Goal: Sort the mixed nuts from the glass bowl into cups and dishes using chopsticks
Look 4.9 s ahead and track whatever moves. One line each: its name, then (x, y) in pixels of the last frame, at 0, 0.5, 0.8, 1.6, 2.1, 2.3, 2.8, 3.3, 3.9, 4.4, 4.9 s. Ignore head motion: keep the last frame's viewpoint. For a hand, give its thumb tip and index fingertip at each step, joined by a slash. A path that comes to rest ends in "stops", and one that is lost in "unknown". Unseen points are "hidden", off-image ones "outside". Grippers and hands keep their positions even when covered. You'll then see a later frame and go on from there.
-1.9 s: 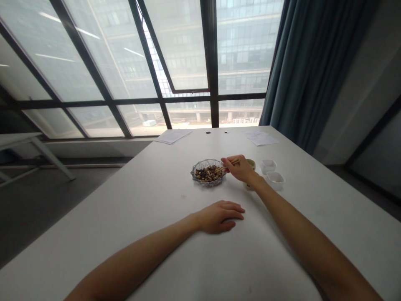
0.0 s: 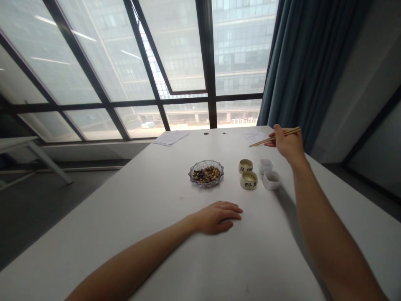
pair of wooden chopsticks: (276, 138) (237, 153) (223, 163) (217, 170) (222, 167) (228, 160) (223, 166) (221, 169) (242, 150) (271, 149) (265, 153)
small brown nut: hidden hidden hidden hidden hidden hidden hidden hidden (216, 159) (250, 170) hidden
right hand: (273, 123)/(271, 136) (233, 141)/(232, 153) (218, 155)/(219, 165) (213, 166)/(214, 173) (216, 158)/(218, 168) (224, 148)/(224, 159) (218, 157)/(219, 166) (215, 163)/(218, 171) (237, 138)/(236, 149) (261, 137)/(264, 146) (253, 143)/(259, 151)

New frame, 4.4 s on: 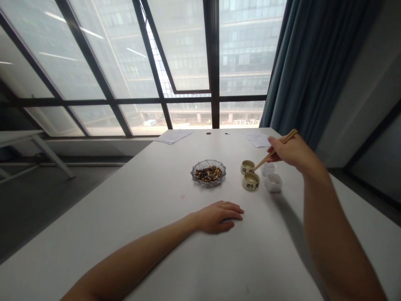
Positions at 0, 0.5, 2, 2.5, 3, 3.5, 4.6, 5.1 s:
pair of wooden chopsticks: (275, 150) (268, 155) (243, 152) (226, 162) (216, 172) stops
right hand: (265, 138)/(269, 148) (257, 144)/(262, 153) (238, 140)/(237, 152) (224, 154)/(222, 162) (212, 170)/(211, 176) (210, 171)/(209, 178) (209, 171)/(211, 180) (209, 172)/(211, 181)

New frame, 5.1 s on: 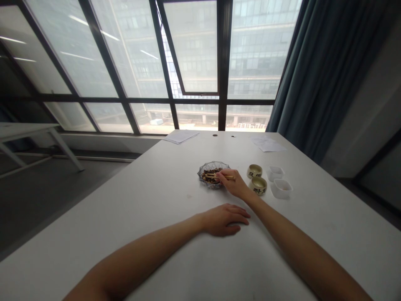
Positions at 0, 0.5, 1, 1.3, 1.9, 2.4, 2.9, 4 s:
pair of wooden chopsticks: (221, 176) (246, 164) (273, 153) (272, 156) (271, 151) (243, 163) (236, 170) (272, 150)

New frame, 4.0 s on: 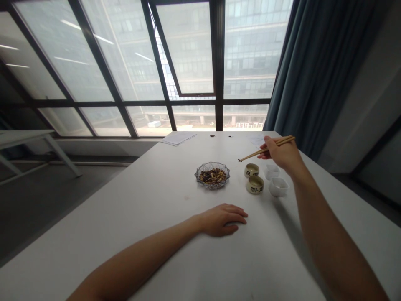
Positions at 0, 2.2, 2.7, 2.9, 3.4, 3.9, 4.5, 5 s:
pair of wooden chopsticks: (267, 149) (291, 154) (284, 144) (262, 147) (229, 169) (229, 170) (256, 150) (294, 147)
small dark nut: (239, 161) (273, 168) hidden hidden hidden hidden hidden hidden
small dark nut: hidden hidden hidden hidden hidden hidden (229, 157) (270, 159)
right hand: (260, 136)/(261, 147) (286, 145)/(287, 149) (280, 132)/(278, 141) (258, 136)/(256, 146) (226, 162)/(226, 170) (225, 163)/(225, 172) (253, 137)/(251, 148) (291, 135)/(289, 144)

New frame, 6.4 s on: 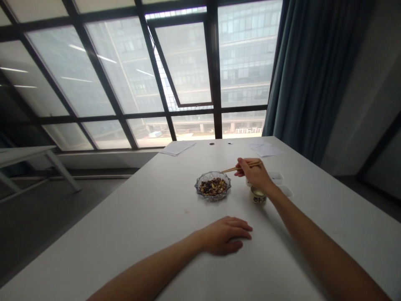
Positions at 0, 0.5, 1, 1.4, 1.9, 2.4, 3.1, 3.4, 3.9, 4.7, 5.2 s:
pair of wooden chopsticks: (241, 168) (233, 179) (236, 175) (268, 154) (298, 156) (295, 159) (285, 149) (265, 154) (231, 175) (228, 183) (242, 168)
small dark nut: hidden hidden hidden (242, 161) (274, 167) hidden hidden hidden hidden hidden hidden
right hand: (237, 158)/(236, 168) (227, 169)/(228, 178) (233, 164)/(233, 174) (266, 141)/(264, 152) (296, 145)/(295, 152) (290, 148)/(291, 154) (281, 136)/(278, 146) (263, 141)/(259, 152) (228, 167)/(228, 177) (223, 175)/(225, 185) (236, 158)/(237, 168)

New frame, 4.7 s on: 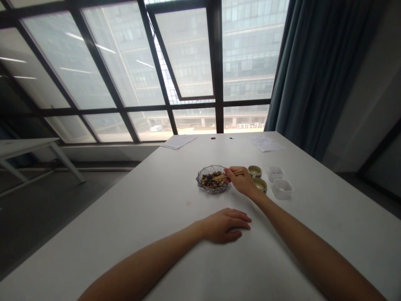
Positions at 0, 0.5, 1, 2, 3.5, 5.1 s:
pair of wooden chopsticks: (229, 176) (243, 161) (289, 158) (253, 156) (227, 176) (280, 159)
small brown nut: hidden (220, 168) (263, 179) hidden hidden hidden
right hand: (224, 169)/(226, 178) (237, 151)/(238, 161) (274, 148)/(281, 157) (247, 145)/(246, 155) (222, 173)/(223, 178) (268, 148)/(274, 156)

